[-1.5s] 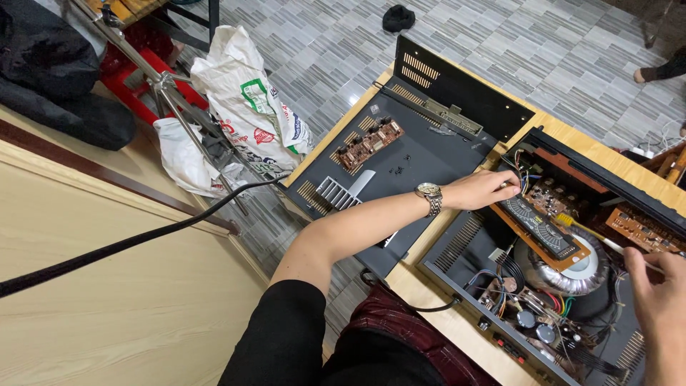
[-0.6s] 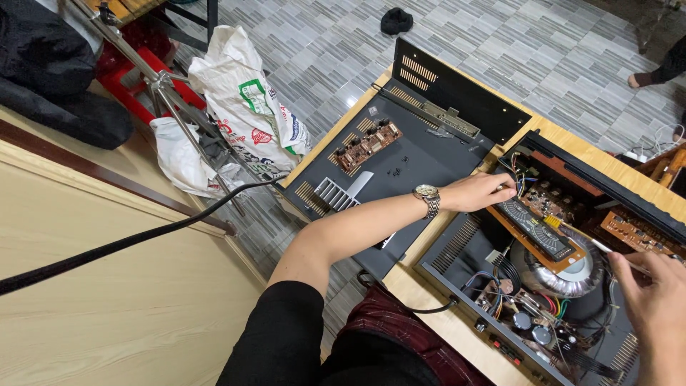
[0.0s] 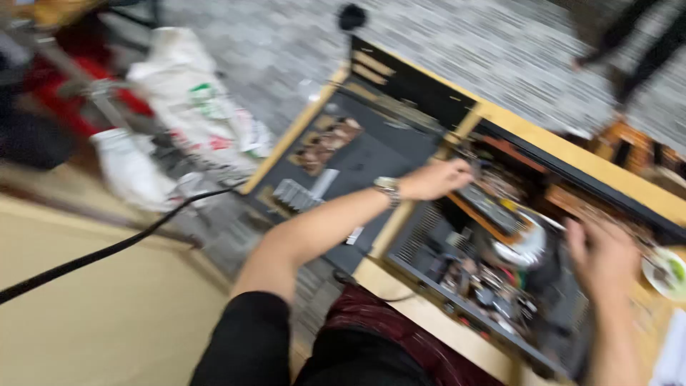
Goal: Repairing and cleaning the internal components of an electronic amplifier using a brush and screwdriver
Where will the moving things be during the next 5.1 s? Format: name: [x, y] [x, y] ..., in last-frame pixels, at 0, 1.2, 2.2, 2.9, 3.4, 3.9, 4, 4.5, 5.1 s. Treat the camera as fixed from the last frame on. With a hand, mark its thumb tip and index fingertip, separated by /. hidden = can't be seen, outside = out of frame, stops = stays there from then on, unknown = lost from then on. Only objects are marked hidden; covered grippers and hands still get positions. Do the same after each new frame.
orange circuit board with display: [488, 209] [488, 204] [486, 207] [469, 199] [464, 196] [479, 204] stops
left hand: [471, 178]/[471, 176] [474, 174]/[474, 174] [474, 176]/[475, 174] [464, 174]/[462, 170] [460, 173]/[458, 168] [469, 175]/[470, 170] stops
right hand: [574, 222]/[582, 243] [584, 227]/[587, 238] [567, 225]/[574, 233] [594, 231]/[590, 246] [587, 225]/[582, 242] [577, 222]/[579, 237] stops

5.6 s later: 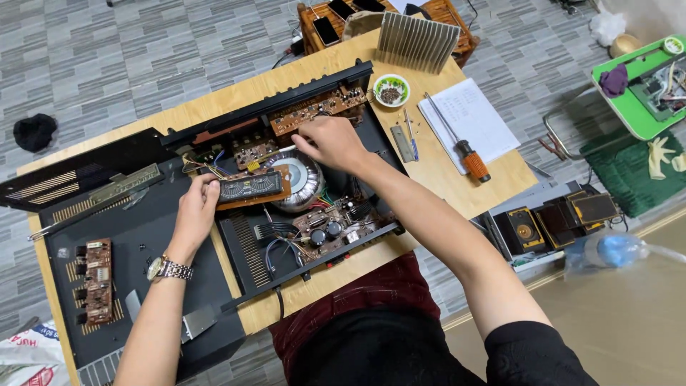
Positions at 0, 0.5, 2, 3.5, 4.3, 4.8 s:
orange circuit board with display: [251, 189] [252, 189] [262, 220] [251, 182] [247, 183] [242, 183]
small yellow brush with white handle: [279, 153] [270, 168] [315, 182] [338, 132] [323, 126] [233, 148]
left hand: [215, 185]/[217, 179] [215, 180]/[217, 174] [226, 210]/[225, 200] [211, 178]/[205, 168] [235, 192]/[209, 176] [230, 191]/[206, 172]
right hand: [293, 139]/[309, 144] [293, 154]/[309, 160] [341, 169]/[332, 171] [342, 178]/[333, 166] [338, 168]/[323, 157] [280, 150]/[258, 136]

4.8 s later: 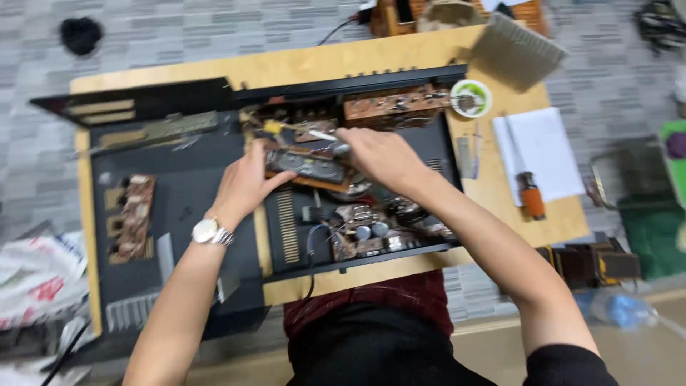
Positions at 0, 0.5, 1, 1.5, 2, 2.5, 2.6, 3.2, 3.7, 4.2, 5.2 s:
small yellow brush with white handle: [311, 132] [310, 137] [310, 143] [309, 148] [332, 142] [334, 135] [327, 140] [334, 144] [331, 140] stops
right hand: [357, 146]/[340, 127] outside outside [333, 141]/[340, 140] [350, 132]/[362, 133] [348, 132]/[359, 133] [346, 137]/[362, 141] [347, 141]/[358, 139] [344, 144]/[364, 145] [353, 135]/[353, 139] [347, 136]/[352, 135]

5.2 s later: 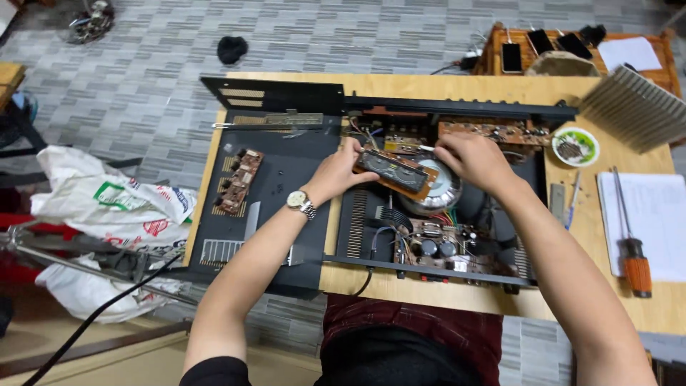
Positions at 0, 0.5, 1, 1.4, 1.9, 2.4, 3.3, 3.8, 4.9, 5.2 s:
small yellow brush with white handle: [422, 148] [426, 149] [422, 152] [427, 147] [425, 153] [423, 152] [424, 151] [427, 159] [447, 152] [457, 154]
right hand: [437, 151]/[442, 152] [440, 152]/[443, 149] [435, 157]/[440, 157] [444, 151]/[452, 150] [441, 156]/[449, 155] [439, 152]/[447, 151] [442, 153]/[445, 155] [444, 150]/[452, 156] [469, 138]/[480, 149] [480, 135]/[489, 146]

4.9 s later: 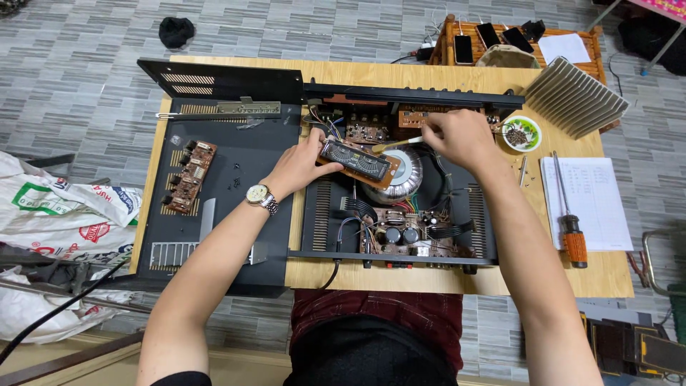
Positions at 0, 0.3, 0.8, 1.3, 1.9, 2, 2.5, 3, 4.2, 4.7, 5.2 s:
small yellow brush with white handle: [406, 142] [415, 143] [415, 141] [421, 145] [413, 142] [401, 156] [402, 162] [403, 167] [382, 154] [379, 149] [380, 147]
left hand: [340, 169]/[324, 142] [340, 169]/[323, 142] [340, 169]/[323, 142] [340, 169]/[323, 141] [339, 169]/[325, 139] [340, 169]/[326, 138] [340, 169]/[330, 139] [339, 168]/[329, 141] [337, 163]/[323, 141] [325, 139]/[320, 138] [327, 140]/[324, 146]
right hand: [426, 127]/[437, 137] [436, 123]/[445, 134] [425, 118]/[439, 135] [436, 121]/[443, 131] [423, 122]/[433, 127] [408, 134]/[418, 134] [409, 137]/[413, 132] [408, 140]/[412, 136] [393, 142]/[401, 145] [385, 173]/[390, 147] [387, 160]/[390, 139]

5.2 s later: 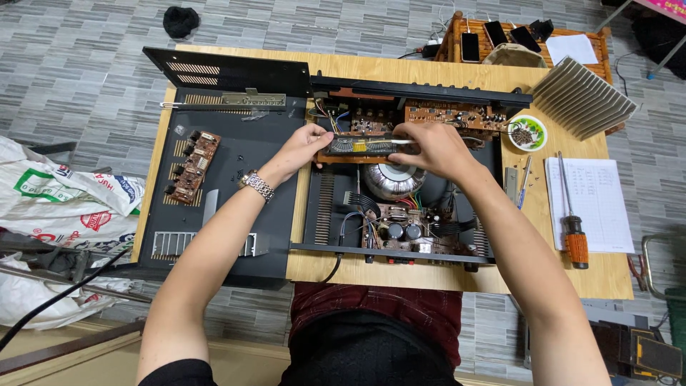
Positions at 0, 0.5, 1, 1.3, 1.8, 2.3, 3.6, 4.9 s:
orange circuit board with display: [359, 149] [360, 129] [351, 123] [353, 125] [348, 130] [349, 129] [348, 123] [348, 131]
small yellow brush with white handle: [386, 142] [403, 112] [403, 91] [393, 106] [380, 126] [356, 143] [379, 130] [428, 104]
left hand: [332, 134]/[329, 140] [324, 127]/[321, 127] [320, 120]/[314, 120] [319, 123]/[313, 122] [320, 122]/[315, 123] [325, 119]/[329, 123] [313, 116]/[322, 120] [310, 118]/[318, 121]
right hand: [392, 155]/[396, 134] [406, 126]/[408, 110] [423, 109]/[414, 102] [417, 112]/[410, 115] [405, 125]/[403, 124] [384, 141]/[383, 138] [405, 129]/[408, 125] [451, 108]/[456, 110]

